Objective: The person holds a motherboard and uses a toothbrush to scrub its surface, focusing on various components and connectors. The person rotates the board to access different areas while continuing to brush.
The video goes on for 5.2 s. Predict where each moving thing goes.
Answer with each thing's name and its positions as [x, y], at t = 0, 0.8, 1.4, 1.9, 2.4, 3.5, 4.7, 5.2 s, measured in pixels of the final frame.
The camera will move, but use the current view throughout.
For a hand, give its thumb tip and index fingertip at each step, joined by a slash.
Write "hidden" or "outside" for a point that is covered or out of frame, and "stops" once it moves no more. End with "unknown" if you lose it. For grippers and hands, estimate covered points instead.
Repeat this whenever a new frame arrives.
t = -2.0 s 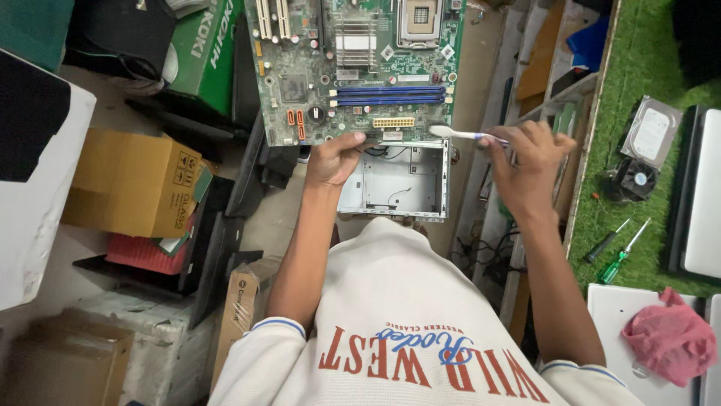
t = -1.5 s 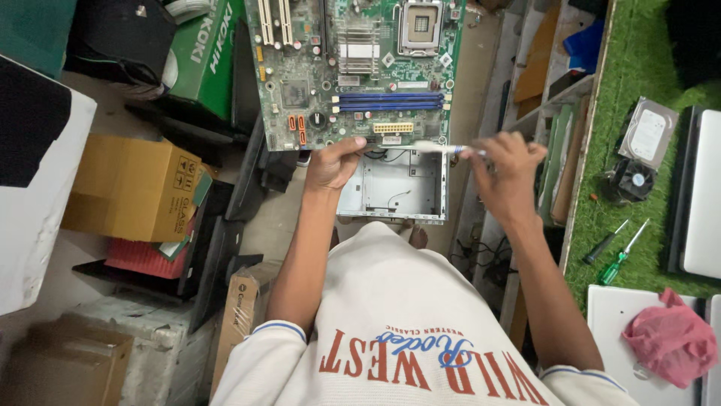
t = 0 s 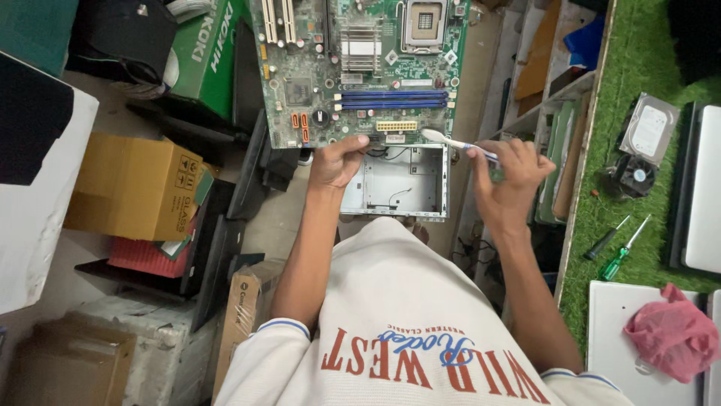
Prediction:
white and blue toothbrush: [478, 150] [440, 163] [438, 162] [445, 159] [455, 160] [477, 149] [465, 143] [438, 150]
right hand: [470, 152]/[472, 151] [432, 165]/[437, 163] [437, 164]/[438, 163] [443, 158]/[447, 158] [453, 157]/[454, 158] [474, 149]/[481, 148] [463, 146]/[459, 150] [434, 145]/[431, 146]

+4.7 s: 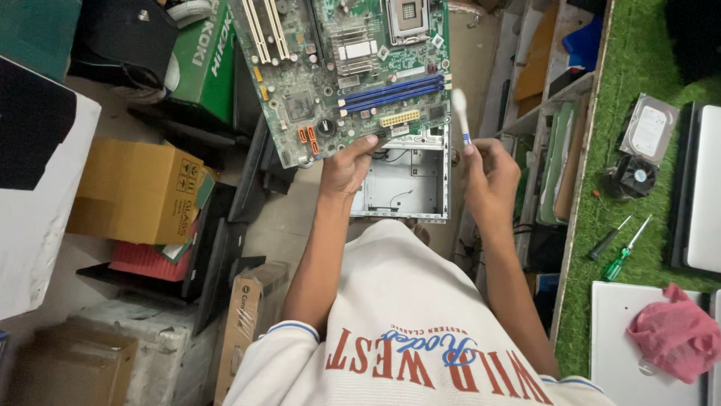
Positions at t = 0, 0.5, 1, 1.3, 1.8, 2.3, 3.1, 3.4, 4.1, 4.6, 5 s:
green motherboard: [350, 70] [355, 70] [352, 67] [351, 67] [352, 67] [354, 67] [357, 67] [359, 68] [357, 69] [354, 64] [365, 67]
white and blue toothbrush: [467, 143] [441, 150] [432, 147] [440, 146] [436, 151] [449, 149] [439, 141] [430, 141] [430, 141] [524, 136] [530, 98]
left hand: [373, 141]/[357, 109] [379, 141]/[364, 108] [377, 136]/[364, 104] [378, 136]/[363, 103] [376, 137]/[360, 102] [374, 137]/[359, 105] [381, 137]/[368, 106] [383, 137]/[370, 107] [384, 138]/[373, 108] [367, 133]/[358, 106] [368, 137]/[366, 112]
right hand: [466, 146]/[462, 150] [437, 145]/[433, 146] [435, 141]/[429, 142] [439, 145]/[437, 146] [435, 154]/[438, 153] [447, 152]/[448, 150] [442, 137]/[438, 136] [432, 137]/[428, 136] [433, 130]/[430, 129] [526, 139]/[523, 136] [513, 105]/[515, 108]

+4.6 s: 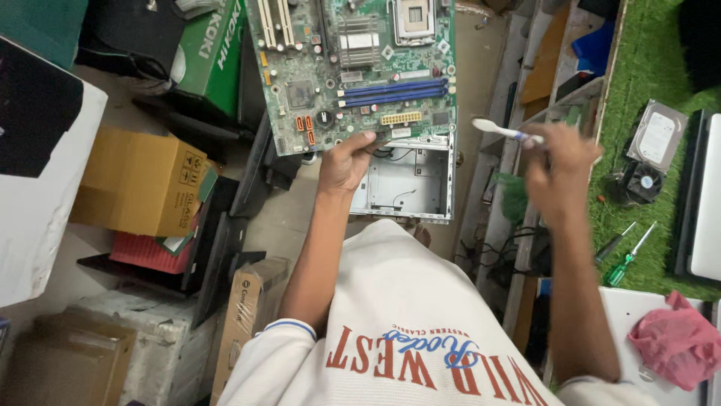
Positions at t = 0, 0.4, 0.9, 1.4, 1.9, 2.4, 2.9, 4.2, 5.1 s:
green motherboard: [356, 64] [367, 68] [369, 70] [373, 71] [363, 66] [353, 67] [354, 66] [362, 71] [361, 71]
white and blue toothbrush: [526, 138] [532, 99] [525, 96] [522, 97] [565, 83] [458, 158] [453, 159] [478, 144] [482, 137]
right hand: [528, 140]/[525, 137] [515, 106]/[517, 109] [509, 105]/[516, 106] [513, 105]/[519, 102] [560, 79]/[565, 92] [457, 158]/[457, 150] [456, 157]/[454, 148] [478, 149]/[476, 140] [481, 144]/[476, 134]

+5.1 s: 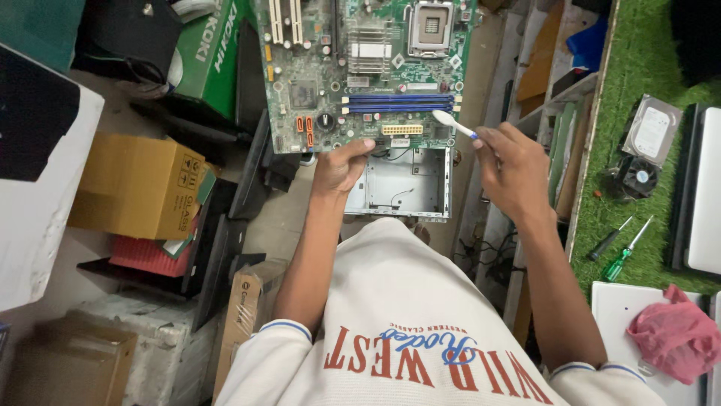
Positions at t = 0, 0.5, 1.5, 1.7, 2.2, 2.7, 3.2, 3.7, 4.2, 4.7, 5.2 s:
white and blue toothbrush: [480, 140] [479, 141] [463, 156] [459, 156] [446, 171] [461, 156] [481, 144] [480, 122] [485, 128] [488, 136] [439, 189]
left hand: [368, 144]/[355, 116] [369, 143]/[359, 117] [366, 137]/[359, 111] [366, 138]/[358, 108] [365, 136]/[360, 110] [361, 136]/[357, 111] [361, 137]/[354, 104] stops
right hand: [479, 147]/[474, 137] [482, 143]/[475, 131] [469, 159]/[460, 153] [459, 158]/[455, 148] [444, 168]/[436, 157] [460, 163]/[451, 151] [485, 151]/[473, 140] [491, 130]/[479, 120] [488, 134]/[479, 129] [500, 142]/[482, 139] [436, 190]/[430, 190]

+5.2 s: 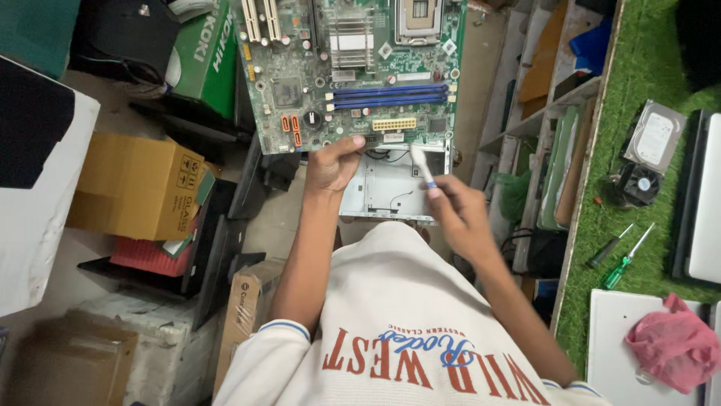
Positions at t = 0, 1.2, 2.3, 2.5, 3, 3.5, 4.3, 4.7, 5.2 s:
white and blue toothbrush: [434, 191] [463, 172] [424, 170] [422, 159] [423, 168] [463, 175] [503, 112] [500, 111] [507, 112]
right hand: [430, 191]/[425, 191] [460, 168]/[449, 169] [418, 164]/[412, 163] [417, 160]/[413, 159] [418, 165]/[413, 164] [461, 174]/[458, 167] [474, 107]/[487, 116] stops

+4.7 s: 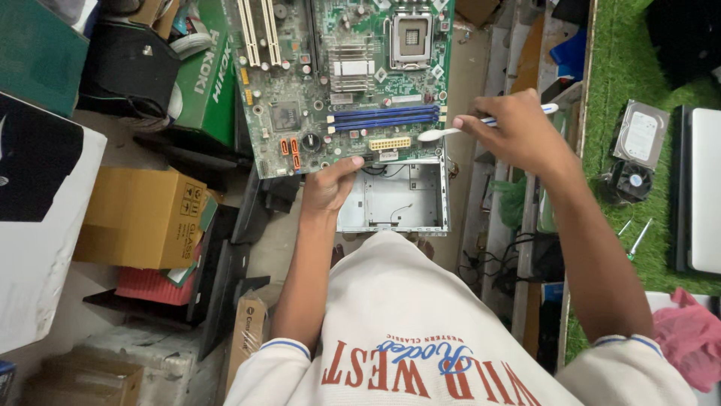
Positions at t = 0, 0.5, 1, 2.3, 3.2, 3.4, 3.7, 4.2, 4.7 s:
green motherboard: [342, 87] [339, 85] [323, 87] [319, 91] [322, 88] [319, 85] [325, 86] [328, 87] [336, 85]
white and blue toothbrush: [488, 122] [494, 123] [500, 150] [493, 155] [448, 174] [442, 208] [439, 181] [418, 197] [443, 187]
left hand: [358, 162]/[343, 127] [355, 159]/[341, 124] [345, 157]/[332, 125] [343, 161]/[330, 125] [346, 160]/[333, 125] [345, 155]/[331, 121] [351, 157]/[336, 121] stops
right hand: [458, 122]/[478, 124] [461, 120]/[481, 128] [475, 155]/[485, 152] [469, 147]/[477, 153] [446, 172]/[436, 181] [437, 202]/[433, 205] [435, 184]/[434, 178] [417, 201]/[416, 190] [439, 191]/[431, 180]

